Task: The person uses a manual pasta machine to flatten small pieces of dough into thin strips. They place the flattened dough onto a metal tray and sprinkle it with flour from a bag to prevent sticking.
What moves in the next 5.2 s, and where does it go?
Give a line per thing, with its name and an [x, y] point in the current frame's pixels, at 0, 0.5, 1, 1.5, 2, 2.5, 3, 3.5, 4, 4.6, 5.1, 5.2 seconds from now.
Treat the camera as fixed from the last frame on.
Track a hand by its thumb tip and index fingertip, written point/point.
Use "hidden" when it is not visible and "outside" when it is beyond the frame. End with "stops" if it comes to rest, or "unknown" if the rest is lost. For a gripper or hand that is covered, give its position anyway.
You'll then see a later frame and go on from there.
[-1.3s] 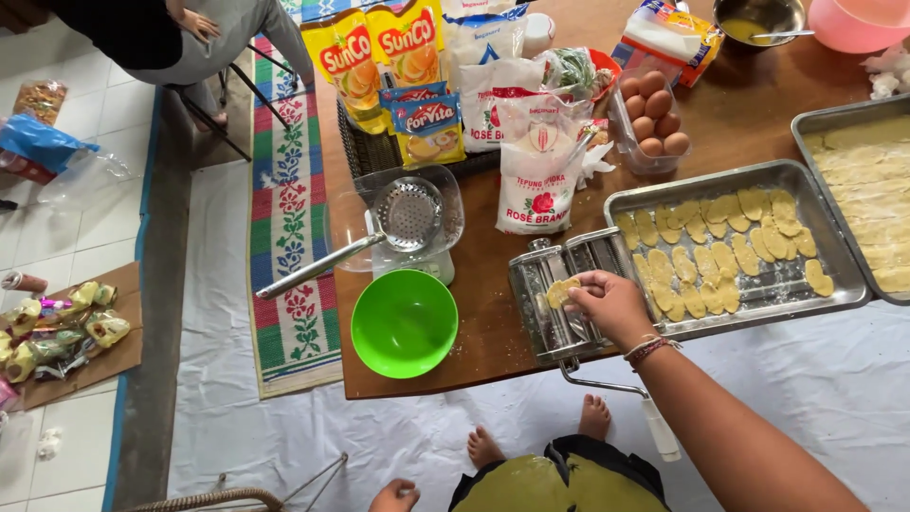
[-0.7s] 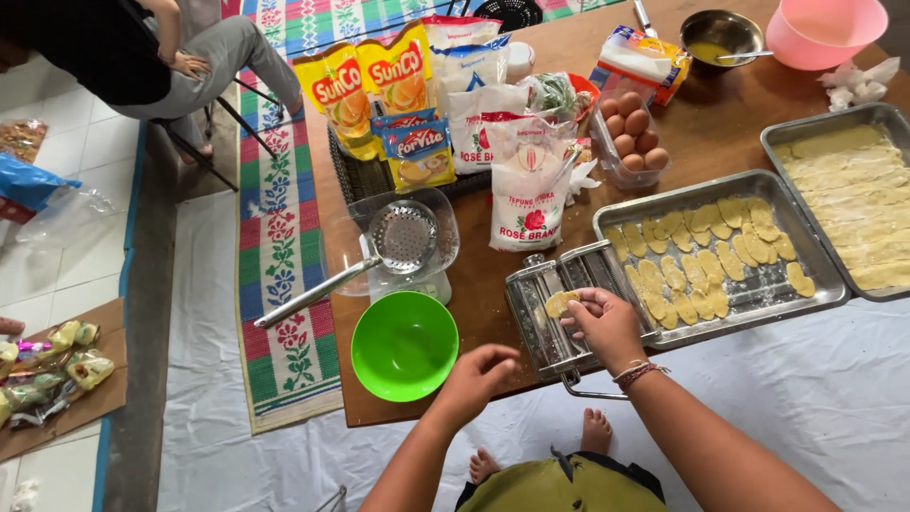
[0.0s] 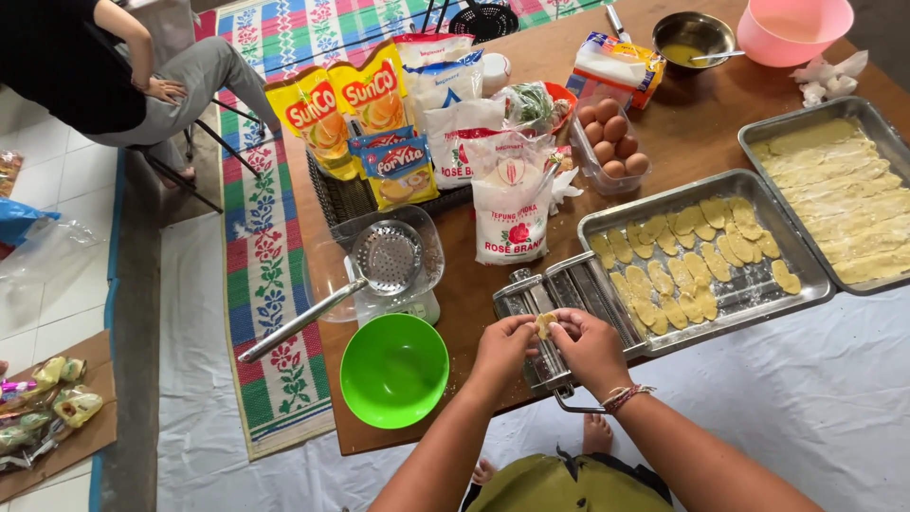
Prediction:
small oval piece of yellow dough: [545, 324] [537, 328] [525, 332] [525, 334] [529, 332] [529, 331] [533, 328] [558, 324] [551, 325] stops
pasta machine crank with white handle: [586, 411] [586, 411] [586, 411] [654, 425] [655, 415] [607, 414] [555, 434] [553, 458] [657, 408] [580, 412] [544, 436] [552, 436]
left hand: [533, 325]/[536, 319] [533, 326]/[536, 323] [514, 337]/[518, 331] [516, 339]/[516, 336] [521, 337]/[525, 333] [518, 336]/[524, 333] [522, 330]/[529, 329] [542, 314]/[553, 313] [487, 327]/[501, 334] [510, 320]/[533, 323] [515, 330]/[517, 339] [516, 328]/[532, 332]
right hand: [554, 326]/[550, 317] [542, 344]/[539, 329] [593, 368]/[582, 351] [646, 465]/[655, 429] [646, 448]/[653, 409] [598, 442]/[603, 411] [541, 466]/[537, 437] [524, 490]/[507, 466] [651, 447]/[653, 422] [564, 449]/[560, 458] [517, 489]/[499, 477] [531, 493]/[513, 486]

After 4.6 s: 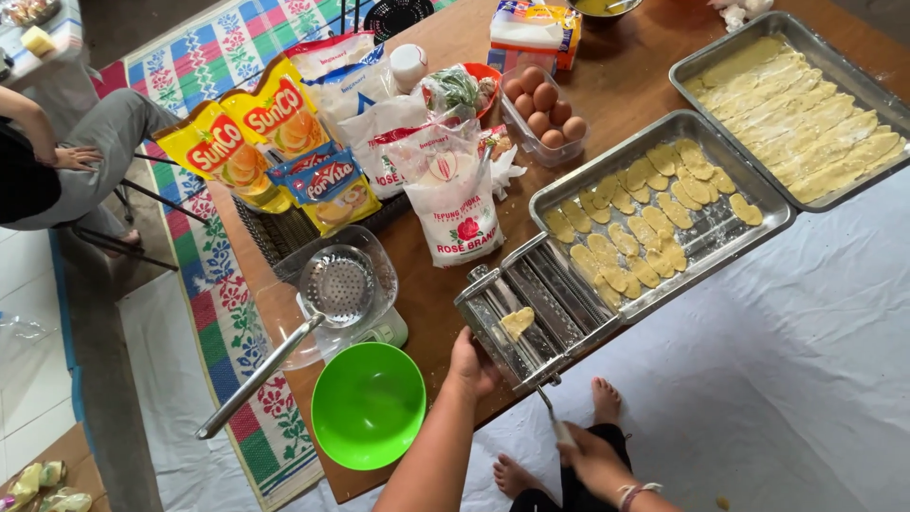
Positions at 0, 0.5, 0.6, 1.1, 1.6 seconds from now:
pasta machine crank with white handle: [552, 414] [515, 455] [523, 455] [618, 385] [537, 427]
left hand: [476, 322]/[500, 320] [485, 330]/[488, 340] [485, 328]/[502, 328] [487, 331]/[497, 338] [482, 326]/[502, 326]
right hand: [559, 441]/[558, 450] [513, 501]/[495, 491] [528, 502]/[511, 498] [641, 413]/[636, 387] [541, 458]/[532, 439]

